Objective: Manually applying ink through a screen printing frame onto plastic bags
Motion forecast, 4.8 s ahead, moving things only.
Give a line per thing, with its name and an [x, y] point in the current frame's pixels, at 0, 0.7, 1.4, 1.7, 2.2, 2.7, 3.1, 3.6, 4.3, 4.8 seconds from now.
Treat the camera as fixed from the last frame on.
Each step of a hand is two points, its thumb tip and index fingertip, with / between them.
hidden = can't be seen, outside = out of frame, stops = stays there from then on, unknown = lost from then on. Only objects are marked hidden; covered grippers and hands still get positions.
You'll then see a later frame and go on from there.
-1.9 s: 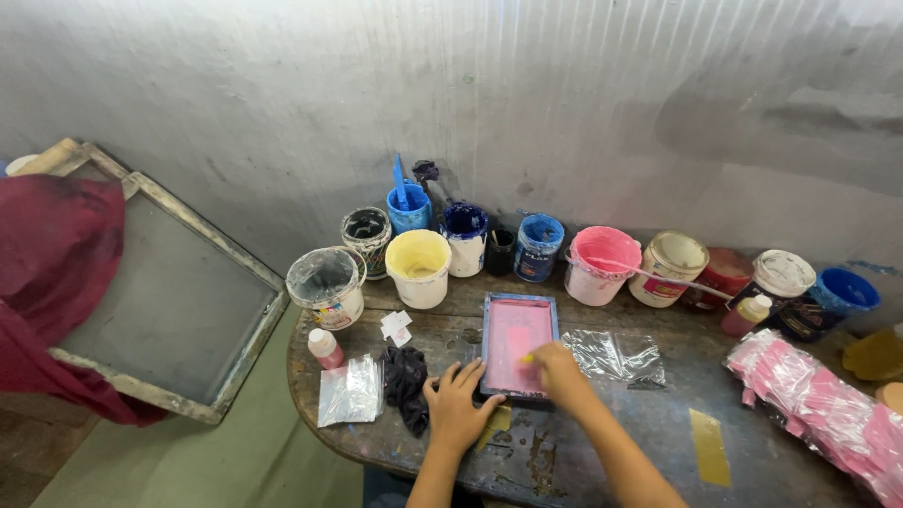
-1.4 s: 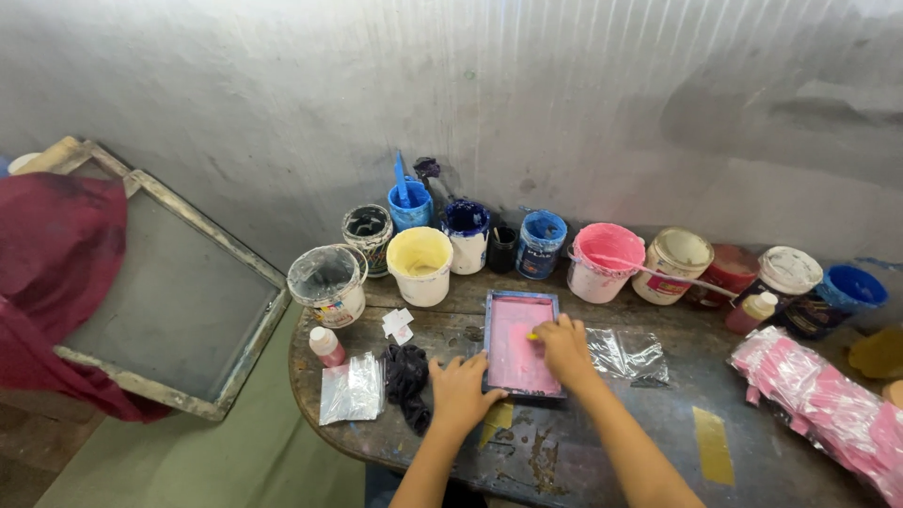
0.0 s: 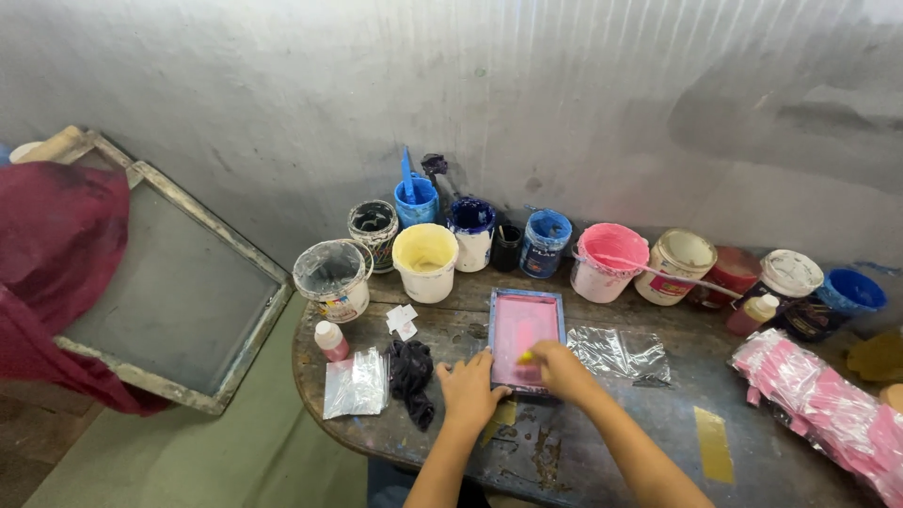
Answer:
small yellow squeegee: [529, 357] [516, 370] [506, 323] [504, 375] [537, 303] [534, 373] [542, 300] [545, 360] [522, 364] [524, 326]
right hand: [533, 358]/[523, 370] [529, 376]/[513, 371] [518, 336]/[504, 326] [517, 386]/[509, 382] [535, 306]/[530, 305] [544, 379]/[529, 375] [552, 302]/[541, 297] [554, 366]/[542, 360] [527, 369]/[525, 380] [532, 328]/[520, 318]

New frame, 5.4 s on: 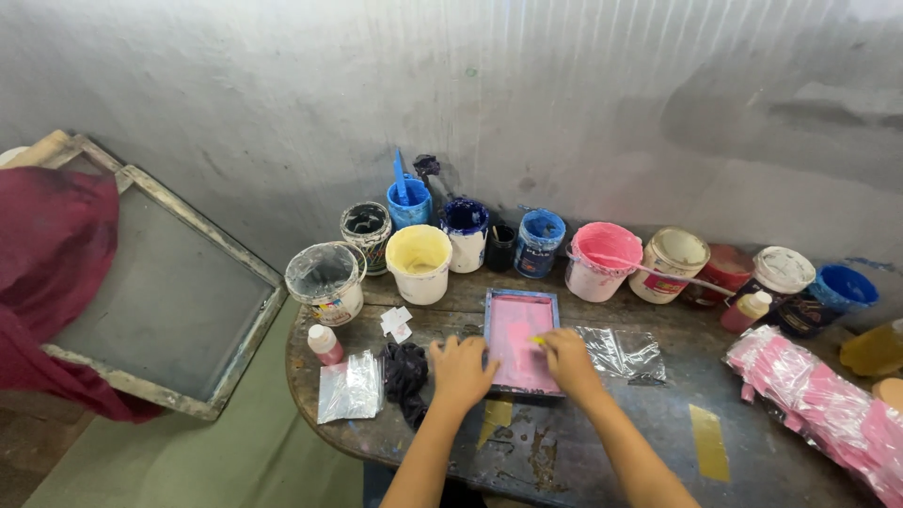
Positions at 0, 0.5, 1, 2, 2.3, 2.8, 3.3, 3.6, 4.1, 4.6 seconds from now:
small yellow squeegee: [539, 340] [535, 320] [536, 379] [525, 377] [519, 320] [511, 356] [512, 336] [502, 325] [503, 382] [507, 381]
left hand: [495, 362]/[486, 351] [487, 330]/[488, 314] [487, 328]/[489, 312] [486, 328]/[489, 312] [484, 329]/[490, 312] [482, 330]/[489, 313] [480, 330]/[490, 315] [480, 333]/[491, 315] [474, 338]/[490, 313] [491, 331]/[484, 318]
right hand: [542, 344]/[534, 343] [542, 320]/[532, 319] [554, 387]/[534, 380] [541, 379]/[525, 378] [529, 327]/[517, 323] [518, 362]/[508, 360] [520, 345]/[509, 345] [510, 328]/[498, 327] [520, 392]/[503, 384] [585, 363]/[585, 343]

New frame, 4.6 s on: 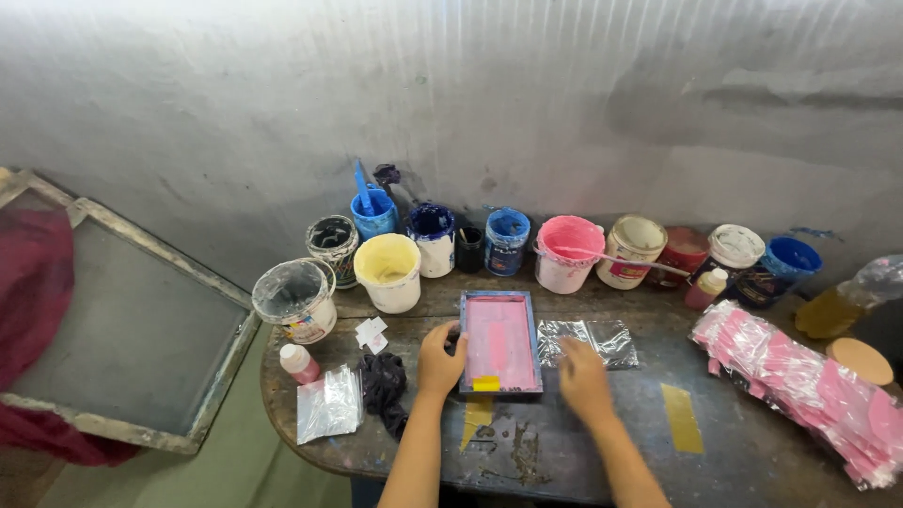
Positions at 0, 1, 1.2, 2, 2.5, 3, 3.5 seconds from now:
small yellow squeegee: [485, 384] [485, 384] [485, 384] [482, 383] [479, 380] [489, 389] [508, 392]
small blue screen printing frame with pink mesh: [499, 343] [498, 341] [498, 341] [498, 339] [496, 336] [505, 340] [521, 346]
left hand: [463, 335]/[457, 323] [463, 340]/[456, 321] [462, 340]/[456, 320] [462, 338]/[455, 322] [459, 337]/[453, 319] [468, 341]/[460, 320] [485, 344]/[475, 325]
right hand: [558, 357]/[557, 338] [599, 357]/[597, 341] [600, 357]/[598, 341] [601, 358]/[597, 341] [601, 359]/[599, 339] [575, 348]/[569, 339] [551, 347]/[558, 334]

